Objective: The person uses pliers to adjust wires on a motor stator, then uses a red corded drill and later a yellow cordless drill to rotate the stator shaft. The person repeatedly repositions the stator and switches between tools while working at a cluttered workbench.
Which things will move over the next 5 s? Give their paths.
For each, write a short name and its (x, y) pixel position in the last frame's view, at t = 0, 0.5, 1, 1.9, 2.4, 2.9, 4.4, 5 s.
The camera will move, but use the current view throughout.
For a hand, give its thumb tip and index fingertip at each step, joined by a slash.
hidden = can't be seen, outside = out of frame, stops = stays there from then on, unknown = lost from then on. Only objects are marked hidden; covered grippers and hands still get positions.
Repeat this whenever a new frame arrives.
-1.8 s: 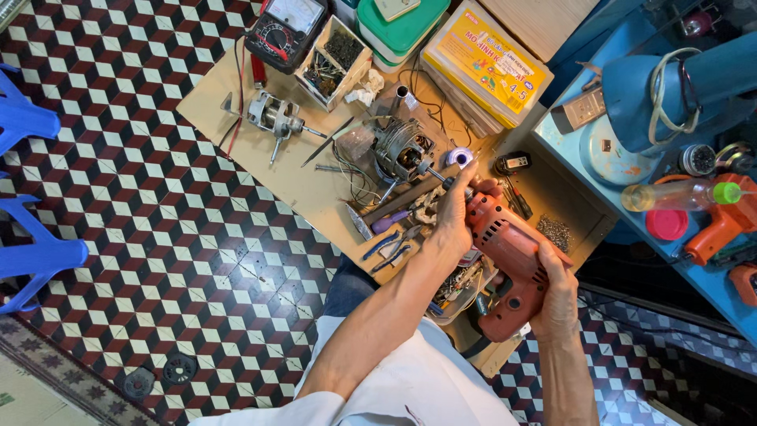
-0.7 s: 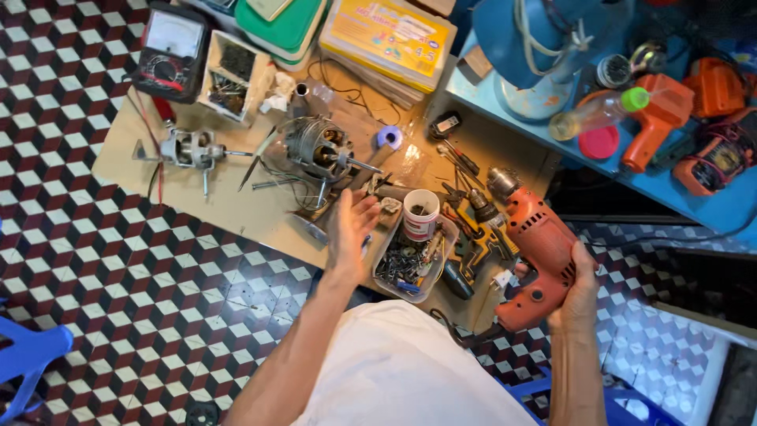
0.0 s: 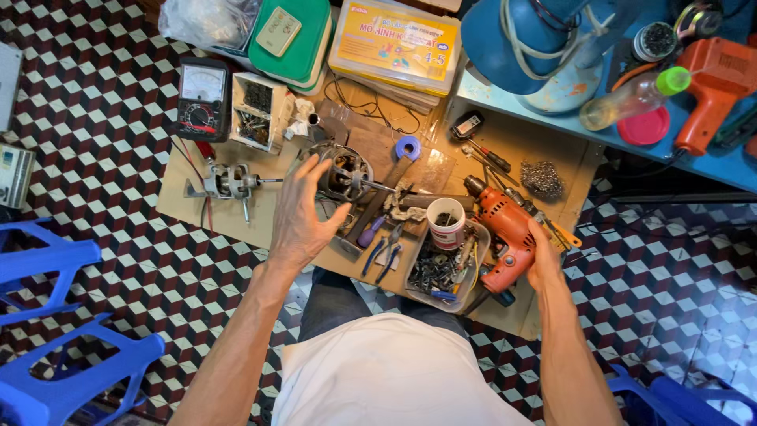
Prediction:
large gray motor stator with shaft and wires: (338, 170) (334, 186) (335, 184) (333, 180) (347, 182) (345, 181) (339, 181) (373, 176)
left hand: (349, 208)/(326, 162) (321, 212)/(327, 158) (317, 211)/(321, 156) (289, 203)/(277, 151) (297, 174)/(312, 167) (299, 169)/(308, 170) (285, 156)/(305, 162) (335, 141)/(349, 148)
right hand: (531, 219)/(518, 222) (376, 203)/(379, 204) (374, 192)/(373, 210) (381, 182)/(377, 197) (380, 179)/(375, 194) (379, 177)/(374, 196) (354, 184)/(348, 203) (375, 195)/(365, 210)

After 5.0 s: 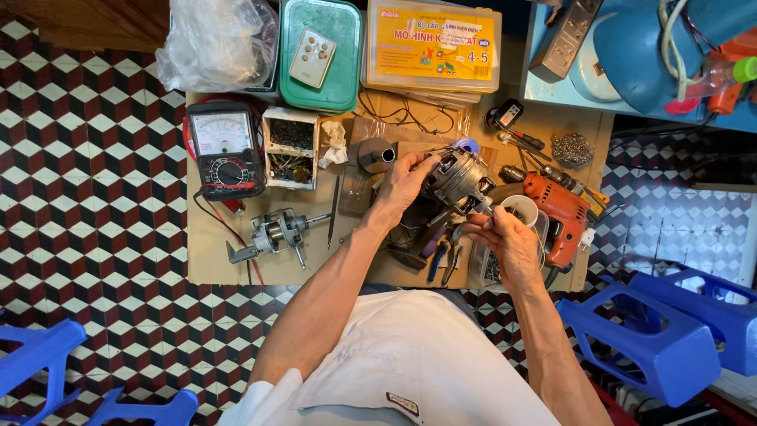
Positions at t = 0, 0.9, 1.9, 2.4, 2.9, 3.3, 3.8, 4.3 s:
red corded drill: (559, 207) (559, 207) (580, 215) (623, 304) (600, 323) (595, 314) (590, 309) (588, 299)
left hand: (437, 157)/(438, 157) (470, 204)/(446, 174) (534, 268)/(522, 253) (589, 234)/(583, 238) (573, 251)/(568, 256) (568, 239)/(563, 246) (561, 236)/(556, 241) (557, 234)/(554, 240)
right hand: (503, 210)/(490, 225) (545, 235)/(516, 241) (592, 225)/(579, 225) (629, 337)/(621, 311) (632, 342)/(580, 310) (630, 331)/(579, 304) (621, 327)/(576, 301) (618, 318)/(576, 294)

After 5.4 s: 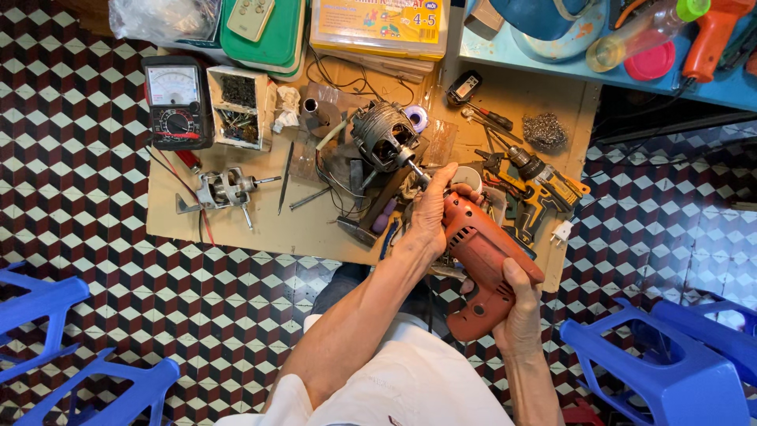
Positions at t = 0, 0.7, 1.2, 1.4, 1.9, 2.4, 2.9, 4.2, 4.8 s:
red corded drill: (485, 248) (485, 246) (487, 243) (488, 243) (490, 246) (494, 236) (512, 224) (524, 206) (528, 203)
left hand: (452, 163)/(462, 186) (454, 166)/(465, 185) (455, 164)/(465, 183) (455, 164)/(466, 183) (456, 161)/(466, 179) (402, 158)/(356, 89) (391, 183)/(386, 93) (400, 172)/(399, 104) (400, 172)/(397, 102)
right hand: (510, 265)/(488, 247) (509, 264)/(491, 244) (513, 260)/(493, 245) (515, 258)/(495, 244) (514, 262)/(500, 238) (525, 253)/(503, 231) (545, 232)/(517, 216) (556, 202)/(532, 194) (561, 205)/(539, 193)

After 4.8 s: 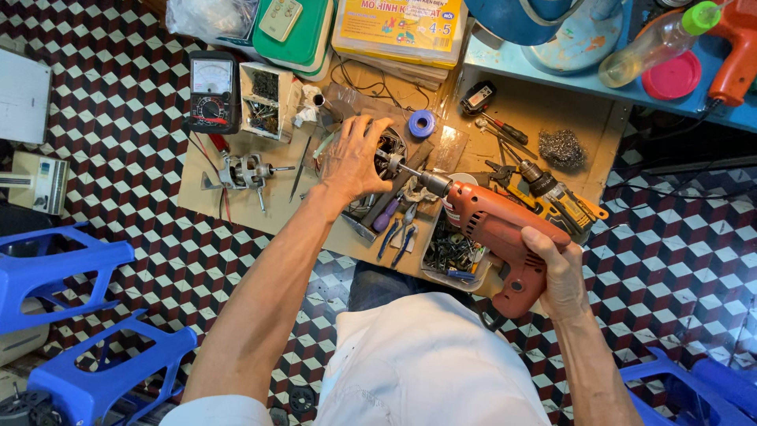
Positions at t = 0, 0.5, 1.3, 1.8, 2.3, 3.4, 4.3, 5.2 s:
left hand: (389, 188)/(389, 122) (397, 185)/(392, 122) (444, 160)/(457, 166) (455, 152)/(469, 168) (456, 155)/(467, 175) (456, 155)/(468, 176) (458, 155)/(472, 174) (460, 167)/(469, 182)
right hand: (532, 235)/(517, 222) (531, 233)/(519, 222) (538, 229)/(523, 216) (542, 225)/(529, 214) stops

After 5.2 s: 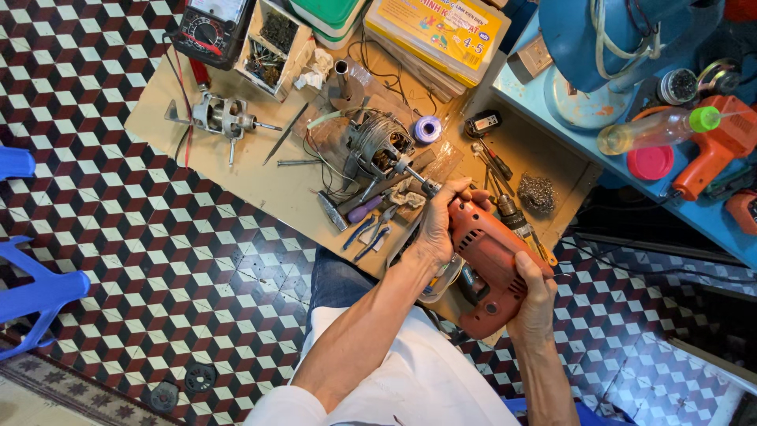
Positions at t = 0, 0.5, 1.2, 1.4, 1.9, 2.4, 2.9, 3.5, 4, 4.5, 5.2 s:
left hand: (462, 179)/(466, 195) (463, 178)/(467, 196) (461, 180)/(458, 197) (459, 178)/(456, 193) (390, 187)/(387, 189) (374, 188)/(401, 117) (379, 185)/(407, 123) (374, 185)/(404, 124) (370, 184)/(399, 126) stops
right hand: (524, 257)/(507, 246) (525, 257)/(504, 245) (523, 258)/(503, 247) (517, 263)/(506, 248) (514, 268)/(507, 253) (518, 254)/(510, 240) (513, 247)/(500, 238) (512, 244)/(494, 235) (516, 241)/(496, 231) (515, 238)/(497, 231) (519, 238)/(505, 229)

